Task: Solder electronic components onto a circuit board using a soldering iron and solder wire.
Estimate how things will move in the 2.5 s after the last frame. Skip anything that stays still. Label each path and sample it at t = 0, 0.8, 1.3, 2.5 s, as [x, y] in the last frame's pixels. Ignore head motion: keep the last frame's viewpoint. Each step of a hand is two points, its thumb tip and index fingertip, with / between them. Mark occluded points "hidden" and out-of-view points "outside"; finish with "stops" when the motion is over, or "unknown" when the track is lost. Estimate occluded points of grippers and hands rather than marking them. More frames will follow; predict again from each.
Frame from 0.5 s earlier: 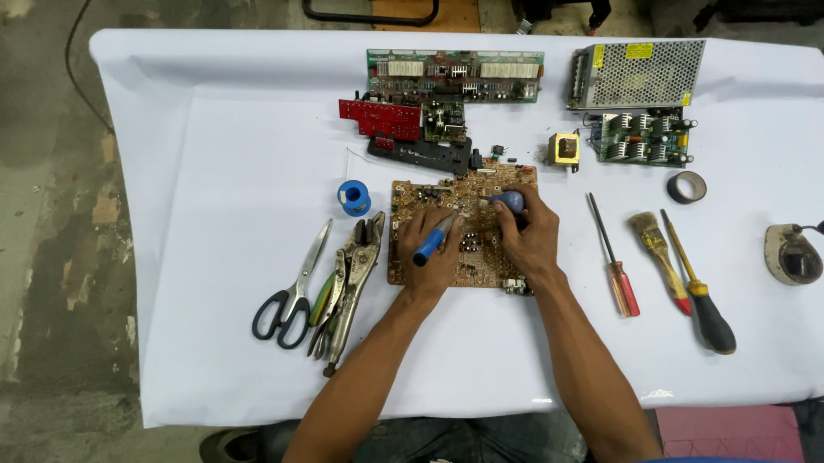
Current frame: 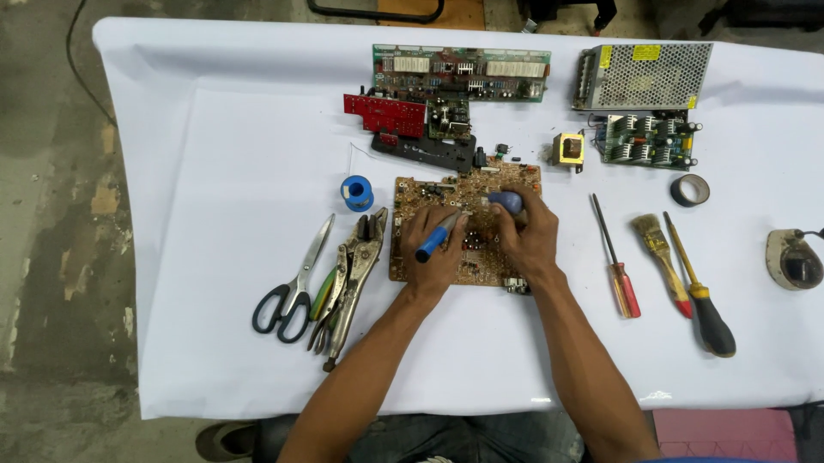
blue squeeze bottle: [509, 202] [513, 203] [511, 201] [525, 194]
right hand: [491, 205]/[501, 189] [493, 206]/[501, 194] [496, 203]/[504, 191] [508, 195]/[517, 185]

